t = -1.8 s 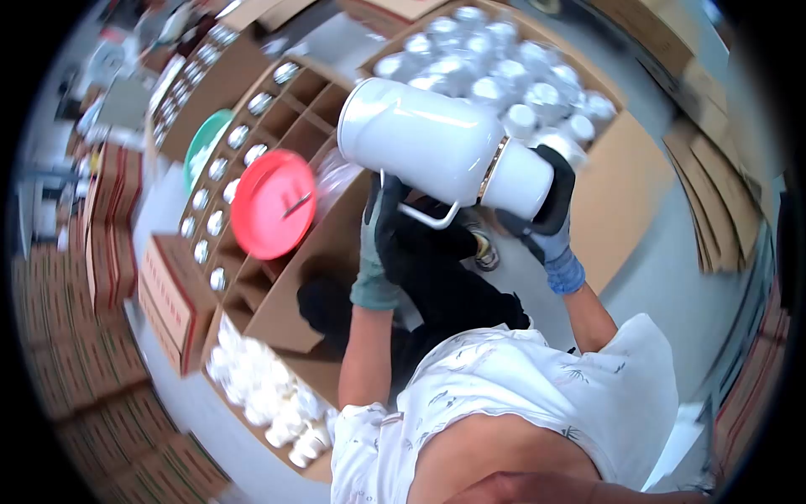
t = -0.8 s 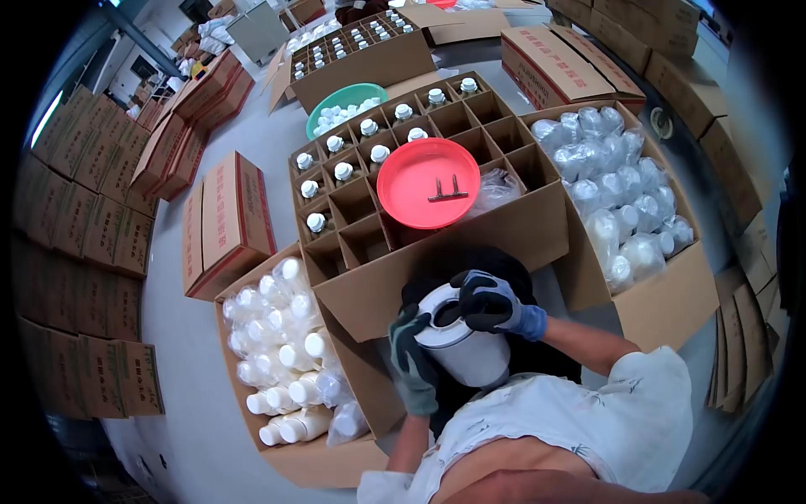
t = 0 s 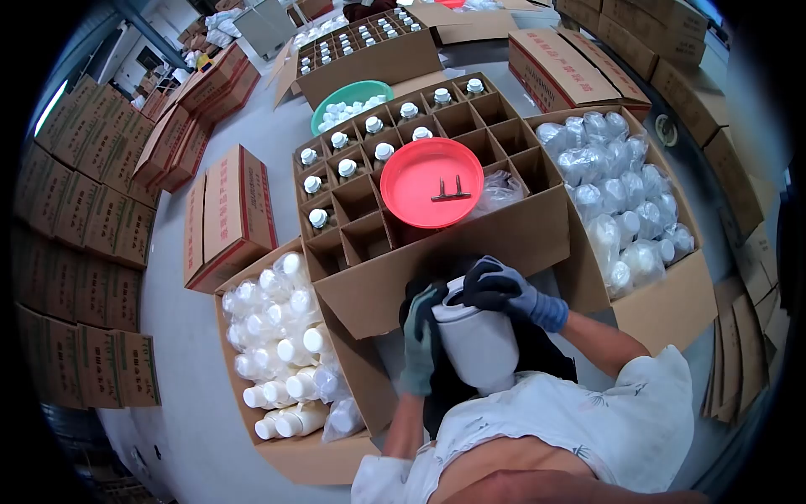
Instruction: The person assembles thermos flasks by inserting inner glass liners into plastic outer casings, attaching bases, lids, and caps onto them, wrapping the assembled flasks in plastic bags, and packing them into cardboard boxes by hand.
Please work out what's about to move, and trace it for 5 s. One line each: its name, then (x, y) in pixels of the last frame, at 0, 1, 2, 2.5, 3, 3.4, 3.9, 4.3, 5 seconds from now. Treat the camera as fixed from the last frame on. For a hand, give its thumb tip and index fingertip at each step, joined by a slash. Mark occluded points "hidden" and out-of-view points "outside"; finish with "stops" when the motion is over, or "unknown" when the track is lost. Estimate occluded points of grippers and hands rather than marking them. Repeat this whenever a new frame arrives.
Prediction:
white thermos casing with handle: (479, 341) (471, 333) (473, 333) (462, 340) (468, 334) (479, 334) (469, 337) (467, 331) (467, 331)
white ring-shaped thermos base: (463, 300) (477, 308) (469, 300) (450, 311) (450, 304) (466, 308) (456, 302) (463, 289) (402, 228)
left hand: (435, 309)/(441, 290) (422, 282)/(445, 283) (441, 288)/(457, 271) (412, 288)/(433, 280) (438, 322)/(427, 293) (444, 311)/(441, 288) (408, 302)/(420, 288) (366, 314)/(370, 288) (409, 247)/(393, 224)
right hand: (476, 308)/(467, 291) (463, 281)/(458, 258) (464, 288)/(462, 261) (442, 267)/(441, 251) (427, 283)/(414, 270) (446, 287)/(435, 271) (495, 305)/(467, 282) (501, 260)/(492, 238) (410, 241)/(398, 202)

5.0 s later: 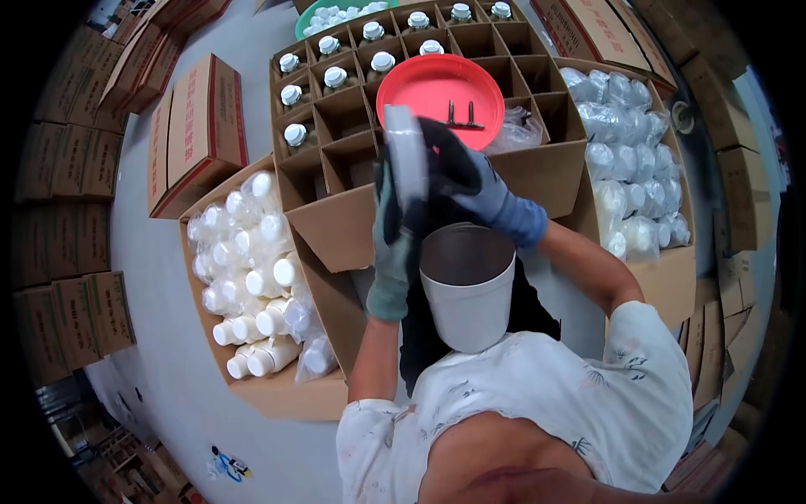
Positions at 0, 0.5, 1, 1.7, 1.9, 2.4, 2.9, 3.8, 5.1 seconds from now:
white thermos casing with handle: (469, 295) (455, 271) (453, 255) (469, 312) (435, 326) (409, 316) (393, 316) (391, 295) (396, 298)
white ring-shaped thermos base: (405, 161) (459, 116) stops
white thermos cup cap: hidden hidden hidden (492, 362) (507, 332) (503, 353) (490, 380) (475, 329) (439, 269)
silver glass liner with white stopper: (431, 49) (423, 43) (422, 16) (405, 253) (372, 324) (391, 306) (409, 289) (438, 288) hidden
left hand: (426, 200)/(401, 159) (450, 214)/(455, 176) (445, 196)/(444, 157) (371, 246)/(346, 197) (386, 327)/(366, 304) (394, 334)/(369, 310) (404, 322)/(386, 298) (393, 317)/(378, 291) (399, 318)/(384, 302)
right hand: (424, 187)/(413, 132) (420, 47)/(434, 35) (427, 4)/outside (500, 243)/(487, 220) (514, 338)/(522, 295) (494, 359)/(479, 295) (418, 364)/(390, 297) (480, 339)/(464, 305) (451, 297)/(431, 256)

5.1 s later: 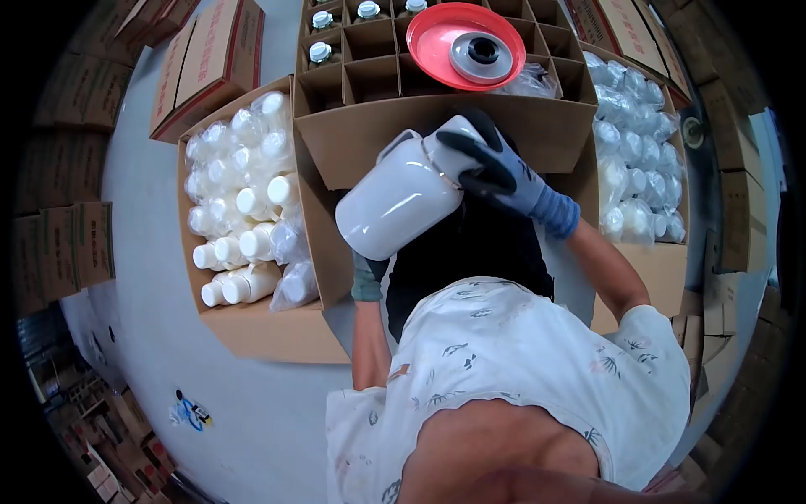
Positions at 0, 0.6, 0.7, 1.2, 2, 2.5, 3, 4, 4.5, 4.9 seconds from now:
white thermos casing with handle: (398, 200) (416, 169) (417, 162) (421, 181) (468, 211) (468, 211) (480, 232) (509, 254) (507, 275) (517, 220)
white ring-shaped thermos base: (481, 57) (481, 57) (481, 57) (481, 57) (444, 43) (459, 146) (476, 192) (553, 257) (549, 269) (559, 229)
white thermos cup cap: (456, 146) (492, 208) (495, 202) (493, 229) (469, 268) (469, 268) (480, 270) (449, 265) (435, 294) (434, 202)
left hand: (392, 240)/(380, 219) (363, 166)/(364, 134) (364, 161)/(366, 130) (366, 152)/(373, 136) (428, 75)/(428, 65) (456, 172)/(471, 134) (470, 212)/(484, 169) (485, 216)/(467, 177) (474, 250)/(479, 230) (505, 224)/(525, 209)
right hand: (462, 185)/(449, 134) (502, 233)/(486, 177) (509, 195)/(491, 171) (496, 245)/(484, 226) (468, 59)/(462, 21) (504, 100)/(497, 105) (461, 157)/(443, 153) (559, 254)/(566, 231) (550, 254)/(542, 230) (566, 180)/(538, 179)

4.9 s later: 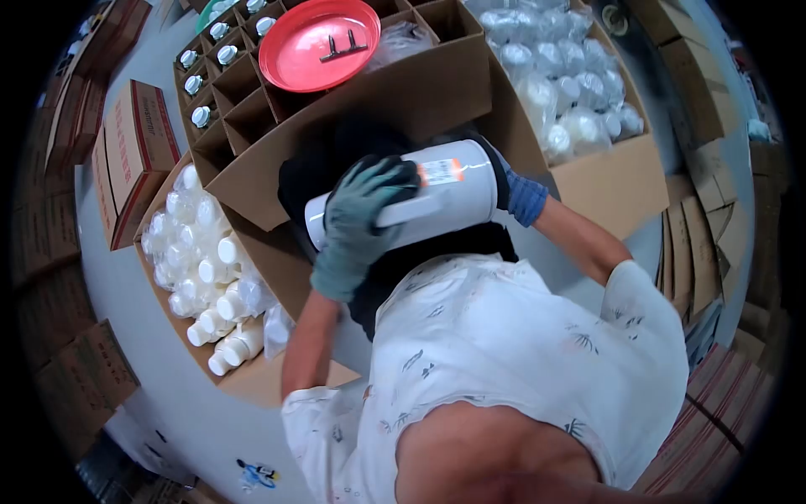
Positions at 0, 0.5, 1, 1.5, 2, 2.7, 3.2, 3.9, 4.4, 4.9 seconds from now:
white thermos casing with handle: (422, 194) (410, 193) (406, 178) (405, 210) (432, 236) (441, 239) (384, 198) (404, 187) (399, 195) (382, 163)
white ring-shaped thermos base: (489, 176) (470, 154) (468, 153) (463, 187) (453, 178) (470, 190) (441, 166) (457, 153) (455, 165) (447, 126)
white thermos cup cap: (321, 220) (348, 250) (307, 212) (345, 255) (400, 301) (402, 299) (381, 283) (338, 250) (335, 254) (277, 221)
left hand: (398, 210)/(411, 185) (353, 191)/(360, 170) (363, 178)/(369, 151) (341, 191)/(342, 173) (381, 224)/(395, 221) (382, 242)/(385, 229) (332, 207)/(331, 176) (331, 189)/(335, 174) (323, 172)/(330, 155) (337, 167)/(333, 141)
right hand: (466, 126)/(436, 139) (449, 149)/(430, 100) (452, 134)/(440, 106) (442, 205)/(404, 138) (441, 199)/(401, 160) (447, 211)/(417, 172) (489, 90)/(476, 72) (436, 100)/(413, 85) (441, 128)/(421, 98) (418, 86)/(392, 99)

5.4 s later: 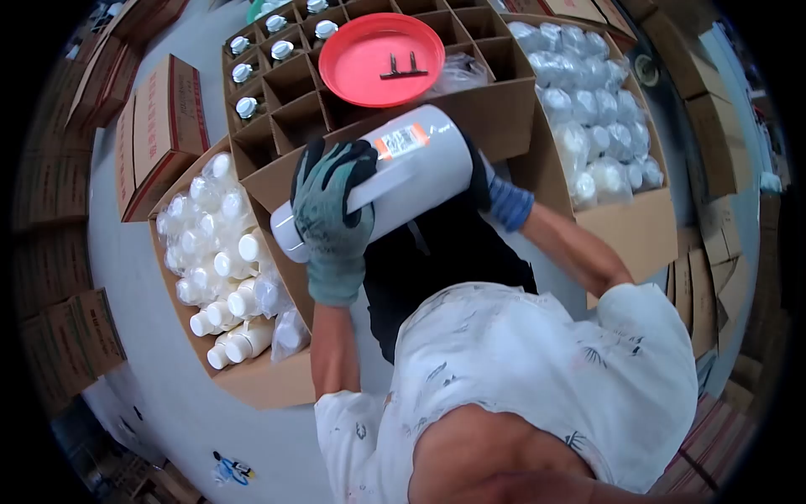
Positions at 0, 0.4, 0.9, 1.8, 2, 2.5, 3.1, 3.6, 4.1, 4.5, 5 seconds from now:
white thermos casing with handle: (397, 173) (345, 191) (334, 216) (338, 220) (342, 219) (345, 209) (432, 258) stops
white ring-shaped thermos base: (453, 141) (407, 153) (343, 165) (342, 173) (346, 172) (365, 155) hidden hidden hidden hidden hidden
white thermos cup cap: (290, 232) (257, 256) (321, 282) (334, 277) (331, 276) (322, 280) (388, 196) (416, 193) stops
two-pronged metal wrench: (404, 71) (404, 71) (404, 71) (396, 75) (368, 68) (357, 130) (398, 67) stops
clear plastic bag: hidden hidden hidden hidden hidden hidden (457, 74) (423, 103) (400, 143) (419, 185) (396, 235)
left hand: (355, 178)/(366, 154) (298, 204)/(301, 176) (292, 224)/(303, 217) (291, 219)/(307, 210) (299, 217)/(308, 209) (287, 223)/(286, 210) (425, 271)/(453, 249) (403, 129)/(409, 127) (334, 177)/(337, 167) (403, 296)/(413, 269) (411, 325)/(418, 308)
right hand: (439, 146)/(428, 116) (382, 134)/(357, 122) (323, 176)/(297, 161) (400, 76)/(383, 63) (360, 80)/(349, 64) (360, 144)/(350, 122) (449, 43)/(453, 30) (413, 146)/(405, 124) (455, 138)/(455, 129) (472, 216)/(477, 195) (488, 271)/(494, 231)

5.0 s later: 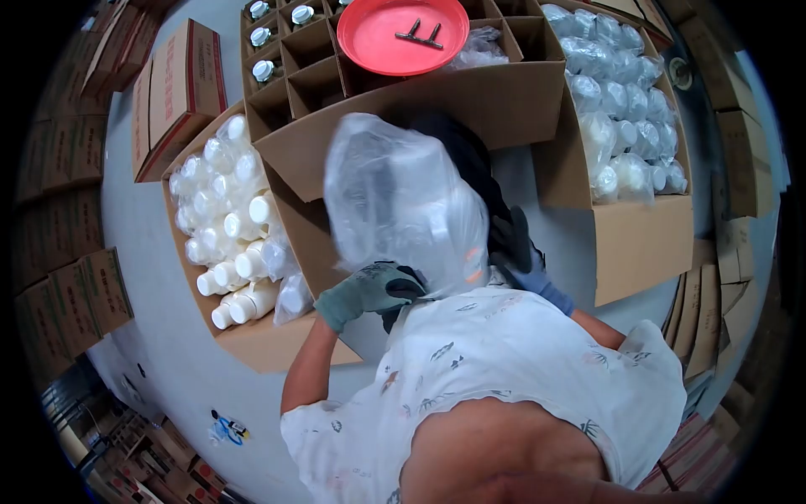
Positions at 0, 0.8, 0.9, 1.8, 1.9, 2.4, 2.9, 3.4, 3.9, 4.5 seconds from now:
white thermos casing with handle: (441, 239) (427, 251) (415, 261) (270, 295) stops
white thermos cup cap: (419, 168) (385, 188) (366, 204) (259, 291) (260, 304) stops
clear plastic bag: (405, 208) (424, 222) (409, 229) (269, 293) stops
cream thermos casing with handle: (254, 261) (254, 261) (254, 261) (254, 261) (254, 261) (277, 249) (255, 259) (212, 262) (409, 222) (398, 218)
cream thermos cup cap: (244, 266) (244, 266) (244, 266) (244, 266) (244, 266) (259, 257) (296, 149) (370, 58) (385, 46) (385, 46)
left hand: (411, 302)/(421, 285) (414, 228)/(374, 195) (377, 256)/(352, 236) (256, 312)/(255, 312) (248, 315)/(248, 313) (253, 258)/(235, 253) (244, 234)/(236, 232) (205, 271)/(171, 263) (329, 237)/(327, 210) (295, 222)/(319, 197)
right hand: (497, 254)/(508, 213) (511, 285)/(498, 276) (504, 281)/(493, 269) (320, 213)/(303, 205) (316, 214)/(299, 207) (317, 211)/(301, 205) (293, 189)/(269, 173) (342, 77)/(328, 51) (413, 178)/(396, 158) (447, 141)/(433, 124)

